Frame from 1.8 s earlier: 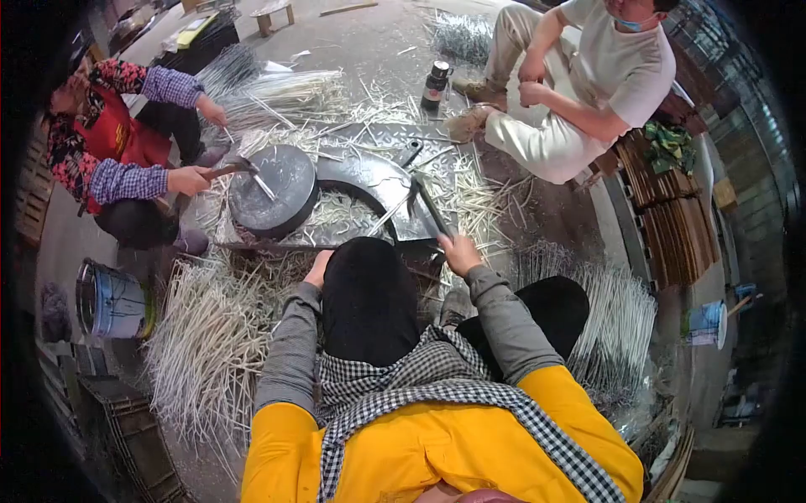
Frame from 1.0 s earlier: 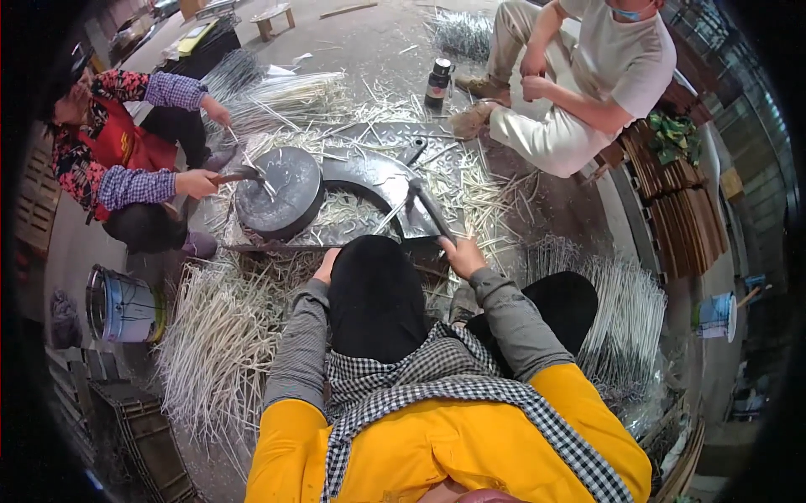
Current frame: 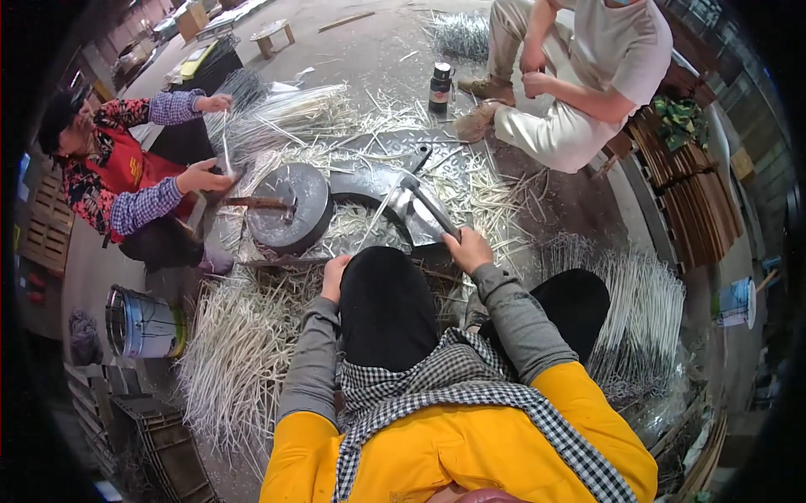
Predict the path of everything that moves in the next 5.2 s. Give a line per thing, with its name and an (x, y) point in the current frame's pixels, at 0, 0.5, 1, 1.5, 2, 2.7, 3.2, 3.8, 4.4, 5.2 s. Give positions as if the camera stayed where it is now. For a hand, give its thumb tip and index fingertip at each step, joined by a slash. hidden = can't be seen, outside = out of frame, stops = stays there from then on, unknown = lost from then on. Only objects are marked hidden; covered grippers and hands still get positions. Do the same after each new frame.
dark-handled claw hammer: (431, 206) hidden hidden hidden (462, 217) stops
white-coated wire rod: (370, 229) (365, 211) (374, 182) (353, 185) (307, 210) (326, 220) (366, 215) (364, 202) (374, 204) (613, 242)
piece of white wire coating: hidden hidden hidden (460, 139) (529, 137) hidden hidden hidden hidden hidden
left hand: (357, 261)/(356, 265) (348, 223)/(347, 228) (358, 186)/(350, 192) (337, 194)/(332, 203) (299, 216)/(294, 227) (308, 232)/(303, 241) (329, 231)/(320, 239) (338, 223)/(330, 235) (344, 225)/(340, 230) (350, 217)/(357, 205)
right hand: (446, 237)/(459, 242) (412, 182)/(407, 192) (419, 174)/(411, 180) (425, 159)/(413, 166) (511, 139)/(491, 137) (433, 184)/(437, 180) (451, 176)/(453, 174) (414, 189)/(423, 194) (393, 199)/(384, 205) (609, 273)/(603, 273)

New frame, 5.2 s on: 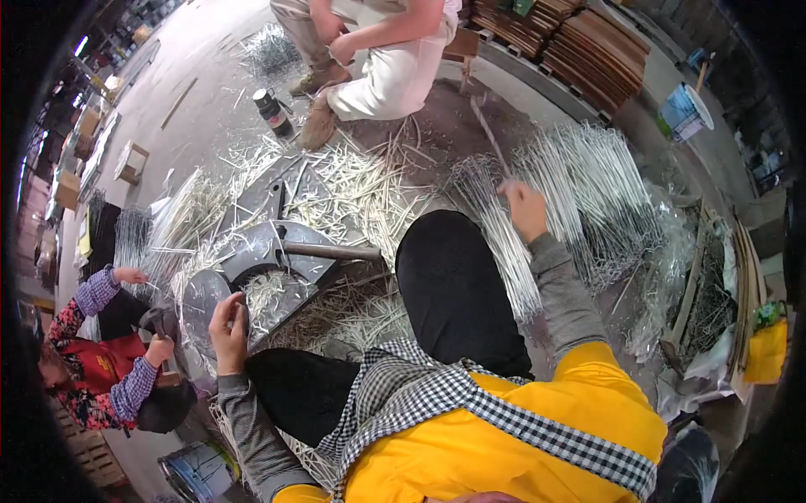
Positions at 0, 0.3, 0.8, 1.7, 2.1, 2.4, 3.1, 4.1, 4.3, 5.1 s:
dark-handled claw hammer: (322, 250) (322, 250) (322, 250) (322, 250) (322, 250) (322, 250) (322, 250) (322, 250) (322, 250) (281, 267)
white-coated wire rod: hidden hidden hidden hidden hidden hidden (325, 457) (234, 327) (239, 336) (271, 339)
left hand: (240, 308)/(238, 295) (245, 313)/(245, 302) (222, 334)/(220, 324) (291, 439)/(284, 436) (322, 442)/(309, 439) (321, 439)/(310, 438) (349, 429)/(351, 432) (233, 364)/(229, 360) (246, 366)/(248, 364) (278, 352)/(286, 353)
right hand: (510, 185)/(506, 187) (506, 211)/(508, 214) (460, 206)/(455, 200) (317, 258)/(313, 253) (318, 263)/(316, 259) (318, 264)/(316, 259) (318, 263)/(316, 260) (263, 198)/(261, 211) (347, 223)/(345, 214) (340, 283)/(342, 283)

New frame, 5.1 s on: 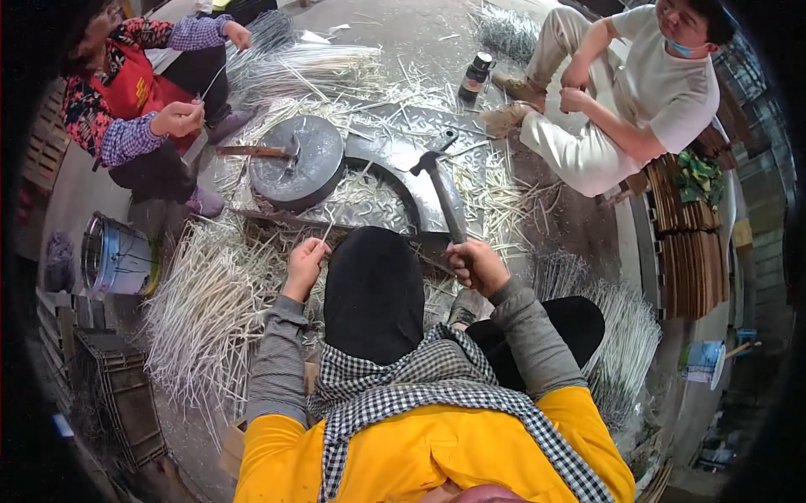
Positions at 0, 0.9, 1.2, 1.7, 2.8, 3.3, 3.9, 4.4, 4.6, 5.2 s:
dark-handled claw hammer: (445, 199) (476, 179) (466, 200) (468, 205) (469, 174) (453, 205) (456, 174) (464, 170) (457, 199) (464, 171)
white-coated wire rod: (330, 229) (360, 224) (365, 224) (372, 221) (364, 221) (372, 218) (364, 223) (361, 222) stops
left hand: (324, 245)/(329, 252) (332, 249)/(322, 258) (332, 248)/(322, 257) (331, 250)/(323, 258) (327, 250)/(322, 256) (331, 246)/(325, 253) (330, 249)/(323, 255) (335, 242)/(325, 246) (339, 238)/(328, 244) (346, 234)/(335, 240)
right hand: (453, 253)/(452, 254) (470, 227)/(470, 235) (468, 233)/(469, 245) (467, 243)/(473, 254) (466, 218)/(463, 230) (462, 225)/(465, 238) (457, 215)/(459, 231) (463, 210)/(462, 227) (459, 219)/(464, 238) (461, 214)/(462, 225)

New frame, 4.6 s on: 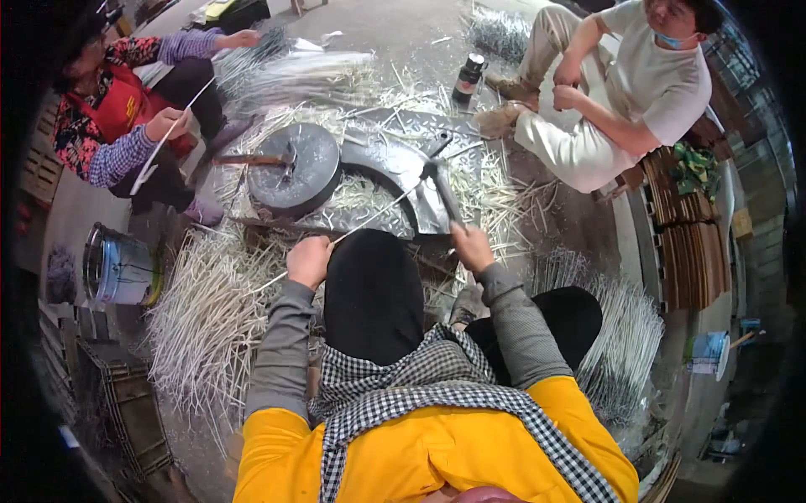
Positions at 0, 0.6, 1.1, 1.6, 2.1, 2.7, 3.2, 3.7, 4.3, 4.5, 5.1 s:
dark-handled claw hammer: (447, 197) (452, 168) (447, 201) (442, 207) (446, 196) (469, 164) (456, 192) (447, 211) (442, 200) (452, 194) (436, 208)
white-coated wire rod: (350, 233) (349, 229) (359, 224) (360, 222) (365, 217) (362, 221) (370, 214) (374, 211) (375, 209) (380, 212) (385, 215)
left hand: (333, 243)/(323, 249) (340, 239)/(330, 245) (347, 235)/(339, 239) (351, 228)/(343, 232) (356, 226)/(346, 231) (356, 224)/(346, 230) (362, 223)/(353, 227) (363, 219)/(356, 222) (367, 223)/(361, 226) (366, 228)/(361, 232) (369, 234)/(363, 234)
right hand: (451, 216)/(457, 235) (452, 212)/(454, 223) (454, 223)/(460, 232) (452, 225)/(457, 234) (451, 224)/(455, 234) (459, 211)/(459, 224) (454, 225)/(461, 237) (453, 230)/(462, 239) (448, 235)/(452, 247) (453, 230)/(456, 244) (446, 233)/(455, 243)

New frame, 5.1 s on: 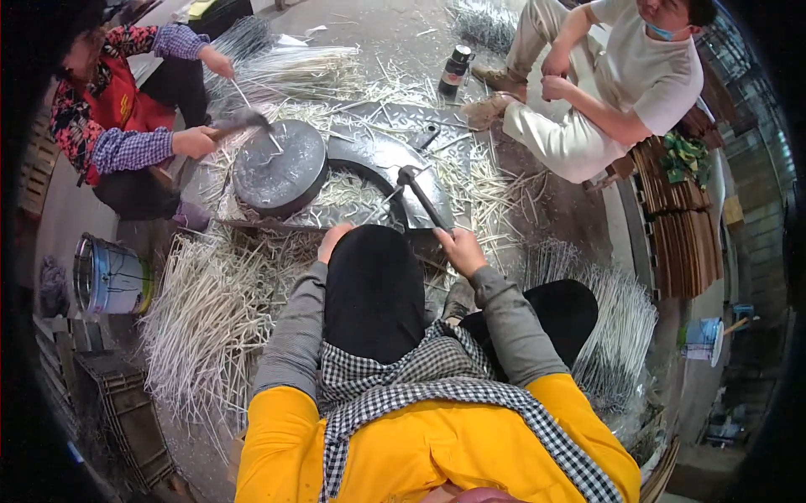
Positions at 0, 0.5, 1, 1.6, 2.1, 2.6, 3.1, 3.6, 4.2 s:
dark-handled claw hammer: (426, 205) (428, 184) (443, 178) (438, 177) (430, 179) (453, 166) (434, 189) (426, 209) (426, 209)
white-coated wire rod: (373, 214) (374, 206) (378, 201) (378, 204) (370, 205) (369, 208) (367, 164) (386, 199) (384, 200)
left hand: (357, 233)/(352, 233) (355, 231)/(350, 233) (350, 232)/(347, 233) (349, 235)/(343, 234) (352, 223)/(345, 229) (347, 233)/(345, 235) (334, 218)/(334, 228) (338, 223)/(337, 224) (337, 237)/(338, 234)
right hand: (436, 231)/(446, 240) (437, 218)/(445, 227) (444, 215)/(453, 220) (443, 212)/(452, 221) (432, 222)/(440, 232) (449, 210)/(450, 224) (444, 220)/(456, 222) (411, 178)/(405, 185) (398, 189)/(395, 198)

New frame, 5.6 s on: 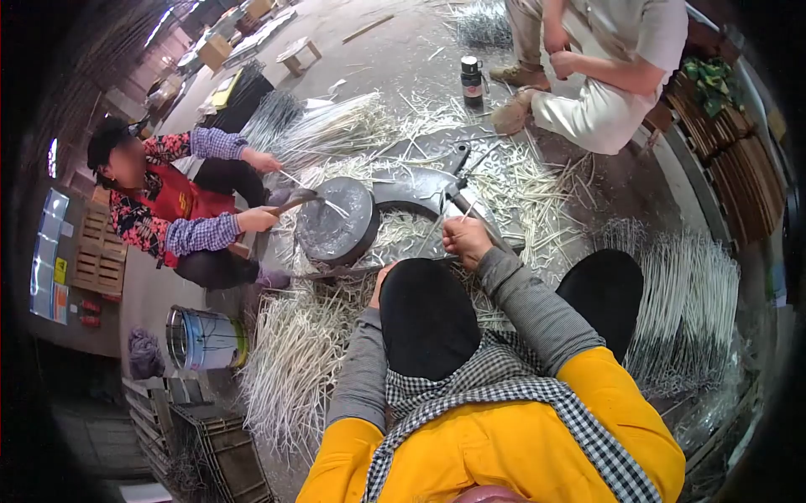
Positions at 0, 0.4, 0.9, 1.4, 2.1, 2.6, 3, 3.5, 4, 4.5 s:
white-coated wire rod: (426, 238) (413, 193) (421, 163) (723, 186) hidden hidden hidden hidden hidden hidden
left hand: (403, 267)/(413, 266) (400, 256)/(405, 259) (408, 229)/(415, 235) (435, 227)/(441, 217) (407, 225)/(414, 224) (354, 319)/(350, 315) (330, 354)/(314, 349) (337, 351)/(330, 348) (335, 345)/(331, 352) (339, 341)/(335, 341)
right hand: (440, 230)/(443, 235) (444, 241)/(451, 229) (423, 215)/(419, 216) (711, 200)/(699, 183) (621, 303)/(633, 299) (471, 276)/(481, 258) (412, 322)/(414, 303) (444, 324)/(446, 308) (471, 317)/(473, 303) (506, 311)/(508, 300)

